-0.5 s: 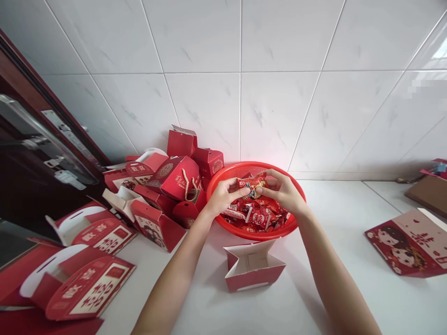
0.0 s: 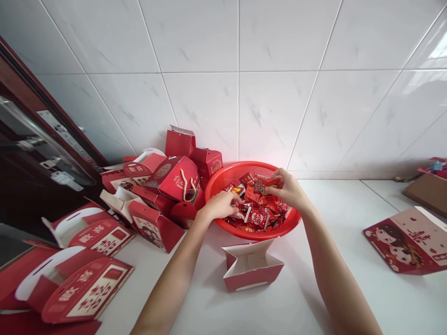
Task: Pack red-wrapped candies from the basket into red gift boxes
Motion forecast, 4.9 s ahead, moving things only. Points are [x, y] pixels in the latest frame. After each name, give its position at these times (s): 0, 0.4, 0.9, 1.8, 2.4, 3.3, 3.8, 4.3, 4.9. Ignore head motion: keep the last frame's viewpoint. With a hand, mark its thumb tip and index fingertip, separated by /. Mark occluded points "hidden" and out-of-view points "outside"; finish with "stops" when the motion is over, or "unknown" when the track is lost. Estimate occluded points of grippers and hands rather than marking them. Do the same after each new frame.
red and white candy packet: hidden hidden hidden hidden [257, 219] [240, 183] [235, 181] [235, 181] [239, 182]
left hand: [238, 211]/[240, 205] [244, 204]/[238, 211] [236, 209]/[239, 212] [226, 181]/[227, 175] [240, 192]/[243, 182] [249, 189]/[241, 179] [244, 183]/[237, 180] [243, 180]/[237, 182] [240, 181]/[237, 173]
right hand: [264, 188]/[272, 181] [265, 192]/[262, 184] [264, 198]/[264, 189] [263, 196]/[263, 189] [264, 219]/[261, 214] [254, 195]/[250, 185] unknown

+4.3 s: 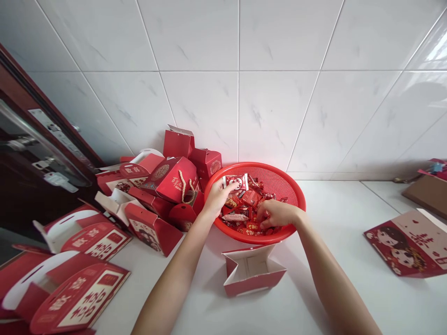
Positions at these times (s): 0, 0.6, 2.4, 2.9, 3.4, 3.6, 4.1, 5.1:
dark red candy packet with white emblem: hidden hidden hidden [268, 186] [255, 184] [260, 180] [247, 191] [248, 189]
red and white candy packet: [235, 182] [239, 184] hidden [241, 196] stops
bright red candy with yellow lettering: [254, 227] hidden hidden [245, 187] [242, 192] [241, 184] [238, 185] [233, 187]
right hand: [261, 225]/[260, 225] [259, 210]/[258, 212] [272, 208]/[265, 212] [266, 177]/[263, 175] [253, 185]/[254, 177] [257, 181]/[259, 175] [248, 191]/[251, 191] [283, 217]/[270, 214]

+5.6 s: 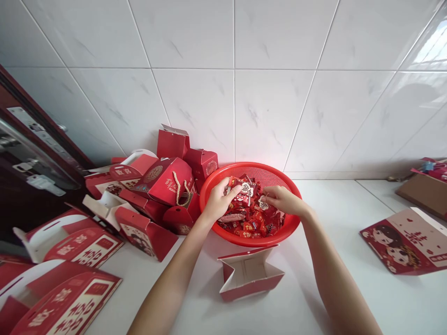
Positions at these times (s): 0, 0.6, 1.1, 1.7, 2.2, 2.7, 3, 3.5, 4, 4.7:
dark red candy packet with white emblem: [245, 189] [245, 188] [245, 188] [245, 187] [240, 184] [226, 175] stops
red and white candy packet: [242, 198] [241, 198] [241, 199] [240, 198] [237, 193] [226, 185] stops
bright red candy with yellow lettering: [230, 187] [230, 183] [231, 183] [230, 183] [225, 180] [212, 175] stops
left hand: [245, 185]/[237, 191] [245, 185]/[228, 193] [246, 185]/[230, 194] [243, 184]/[231, 191] [238, 181]/[235, 182] [223, 172]/[220, 174] stops
right hand: [261, 197]/[267, 204] [261, 197]/[258, 195] [280, 229]/[269, 225] [265, 193]/[258, 196] [265, 201]/[255, 193] [270, 225]/[268, 222] [260, 207]/[271, 208] [254, 191]/[252, 195] [232, 199]/[228, 193] [241, 180]/[245, 177]

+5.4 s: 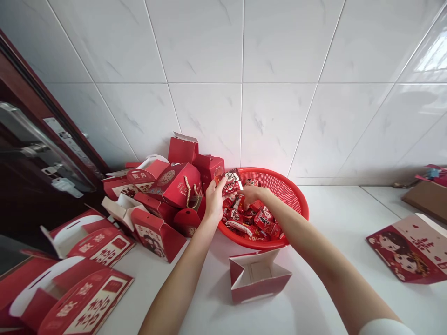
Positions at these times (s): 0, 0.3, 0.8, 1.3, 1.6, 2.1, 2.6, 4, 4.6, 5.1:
right hand: [245, 208]/[234, 197] [243, 197]/[235, 186] [246, 184]/[244, 171] [248, 186]/[246, 175] [248, 187]/[245, 174] [245, 187]/[246, 172] [234, 178]/[238, 175] [233, 204]/[224, 204] [229, 216]/[225, 211] [234, 181]/[234, 180]

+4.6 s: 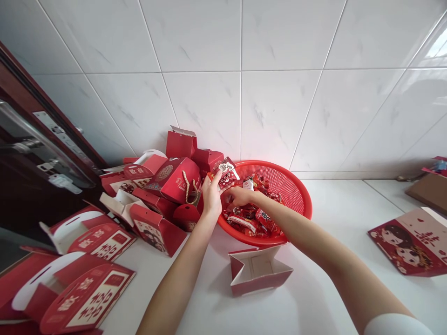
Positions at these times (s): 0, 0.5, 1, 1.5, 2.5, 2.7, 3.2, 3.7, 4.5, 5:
dark red candy packet with white emblem: [226, 170] [224, 168] [242, 171] [240, 175] [237, 175] [237, 174] [230, 171] [236, 174] [246, 180] [244, 223]
red and white candy packet: [227, 181] [224, 180] [241, 184] [241, 188] [236, 189] [236, 189] [230, 185] [236, 189] [247, 196] [276, 219]
bright red candy with yellow lettering: [212, 175] [210, 173] [223, 175] [222, 182] [218, 179] [217, 179] [208, 178] [214, 180] [223, 186] [201, 214]
left hand: [224, 170]/[220, 171] [222, 169]/[219, 171] [238, 173]/[234, 171] [240, 178]/[234, 178] [235, 177]/[229, 177] [236, 178]/[229, 178] [226, 173]/[224, 174] [235, 176]/[232, 174] [244, 183]/[242, 179] [228, 231]/[233, 222]
right hand: [230, 210]/[225, 206] [233, 175]/[234, 175] [256, 172]/[258, 174] [251, 196]/[254, 193] [240, 221]/[241, 231] [240, 220]/[242, 230] [245, 200]/[250, 201] [261, 188]/[262, 184] [262, 188]/[265, 196] [286, 225]/[289, 224]

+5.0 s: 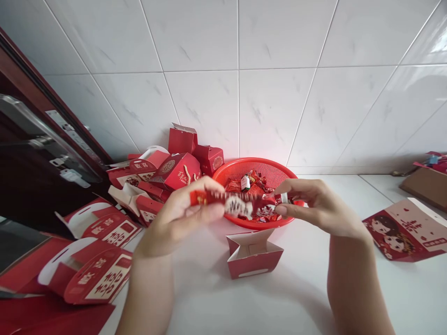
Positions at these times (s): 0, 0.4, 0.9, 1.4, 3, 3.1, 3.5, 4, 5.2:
open red gift box: [254, 255] [254, 255] [254, 255] [266, 260] [257, 264] [254, 264] [252, 261] [252, 261] [250, 266]
dark red candy packet with white emblem: [237, 205] [257, 312] [258, 318] [256, 332] [251, 293] [251, 268] [256, 222] [262, 241] [252, 261]
red and white candy packet: [267, 204] [255, 230] [257, 242] [263, 258] hidden hidden hidden hidden hidden
bright red candy with yellow lettering: [200, 197] [244, 299] [244, 305] [242, 318] [231, 273] [230, 252] [229, 215] [232, 258] hidden
left hand: [223, 210]/[228, 205] [246, 319]/[248, 316] [247, 324]/[243, 322] [236, 325]/[239, 327] [240, 291]/[234, 288] [245, 268]/[240, 266] [251, 223]/[247, 221] [244, 266]/[234, 267] unknown
right hand: [274, 208]/[278, 208] [270, 232]/[268, 234] [273, 235]/[281, 246] [277, 247]/[284, 264] [255, 251]/[254, 262] [259, 242]/[250, 253] [265, 245]/[252, 227] [274, 231]/[272, 244] [264, 245]/[269, 260]

